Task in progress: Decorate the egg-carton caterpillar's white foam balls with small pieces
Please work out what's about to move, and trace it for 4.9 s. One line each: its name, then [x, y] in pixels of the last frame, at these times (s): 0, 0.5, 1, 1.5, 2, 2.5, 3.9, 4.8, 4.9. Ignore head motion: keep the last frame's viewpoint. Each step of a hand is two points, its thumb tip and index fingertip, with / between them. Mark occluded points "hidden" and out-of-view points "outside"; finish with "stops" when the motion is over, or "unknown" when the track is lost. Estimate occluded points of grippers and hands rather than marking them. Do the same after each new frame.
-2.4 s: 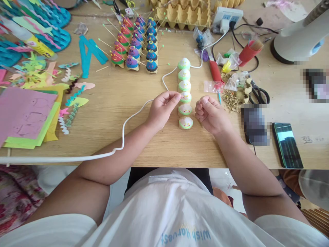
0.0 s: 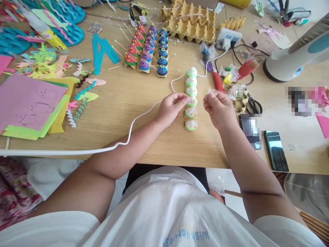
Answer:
right hand: [207, 89]/[209, 101] [199, 99]/[202, 103] [197, 102]/[198, 104] [198, 99]/[197, 103] [193, 101]/[198, 105] [198, 101]/[197, 103] stops

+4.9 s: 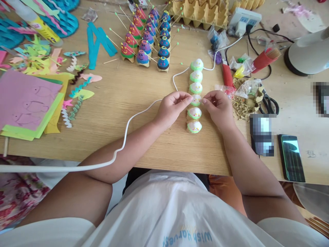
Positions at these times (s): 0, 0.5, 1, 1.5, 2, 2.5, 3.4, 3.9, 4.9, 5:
egg-carton caterpillar with white and green balls: [195, 95] [195, 95] [195, 95] [195, 95] [195, 95] [198, 104] [195, 104] stops
right hand: [200, 98]/[204, 100] [213, 90]/[209, 97] [211, 91]/[208, 97] [210, 91]/[208, 94] [205, 93]/[211, 89] [202, 94]/[211, 95] [202, 95]/[209, 98] [202, 96]/[208, 99] [202, 99]/[208, 99] [203, 100]/[209, 99]

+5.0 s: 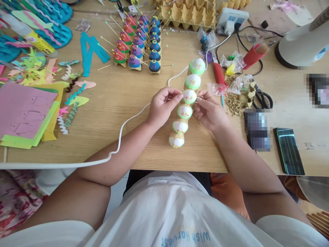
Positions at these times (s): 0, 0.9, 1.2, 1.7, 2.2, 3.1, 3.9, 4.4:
egg-carton caterpillar with white and green balls: [187, 104] [185, 101] [185, 101] [185, 100] [183, 98] [179, 94] [192, 87] [191, 83]
thin blue craft tool: [223, 100] [223, 100] [223, 99] [224, 93] [226, 82] [194, 106] [206, 96] [209, 94]
right hand: [194, 98]/[200, 97] [224, 92]/[224, 91] [226, 104]/[225, 105] [238, 102]/[237, 101] [212, 87]/[218, 93] [193, 107]/[192, 110] [201, 98]/[201, 101] [206, 94]/[206, 99]

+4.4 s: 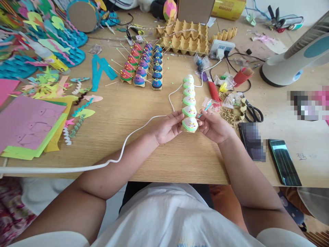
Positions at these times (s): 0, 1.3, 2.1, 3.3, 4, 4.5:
thin blue craft tool: [205, 110] [206, 116] [206, 116] [206, 116] [207, 117] [209, 119]
left hand: [185, 114]/[189, 112] [181, 110]/[185, 108] stops
right hand: [202, 110]/[202, 113] [197, 119]/[198, 119] [196, 119]/[198, 120] [196, 118]/[198, 120] [197, 118]/[200, 119] [194, 121]/[197, 122]

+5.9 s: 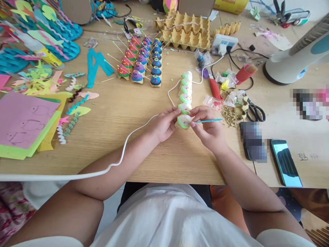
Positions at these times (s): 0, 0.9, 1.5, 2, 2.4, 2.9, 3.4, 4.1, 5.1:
thin blue craft tool: [206, 121] [205, 120] [205, 121] [206, 121] [207, 121] [205, 121] [206, 121] [206, 121] [215, 111]
right hand: [190, 122]/[192, 124] [190, 122]/[192, 123] [189, 122]/[191, 123] [190, 122]/[192, 123] [190, 122]/[192, 123] [189, 123]/[192, 124] [190, 123]/[191, 123] [190, 123]/[192, 123] [205, 111]/[206, 114]

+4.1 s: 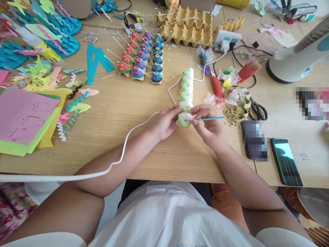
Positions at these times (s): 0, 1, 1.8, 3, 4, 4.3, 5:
thin blue craft tool: [208, 119] [218, 109] [208, 115] [209, 114] [211, 109] stops
right hand: [191, 121]/[193, 121] [206, 109]/[208, 112] [194, 117]/[197, 117] [196, 115]/[199, 116] [201, 109]/[203, 111] stops

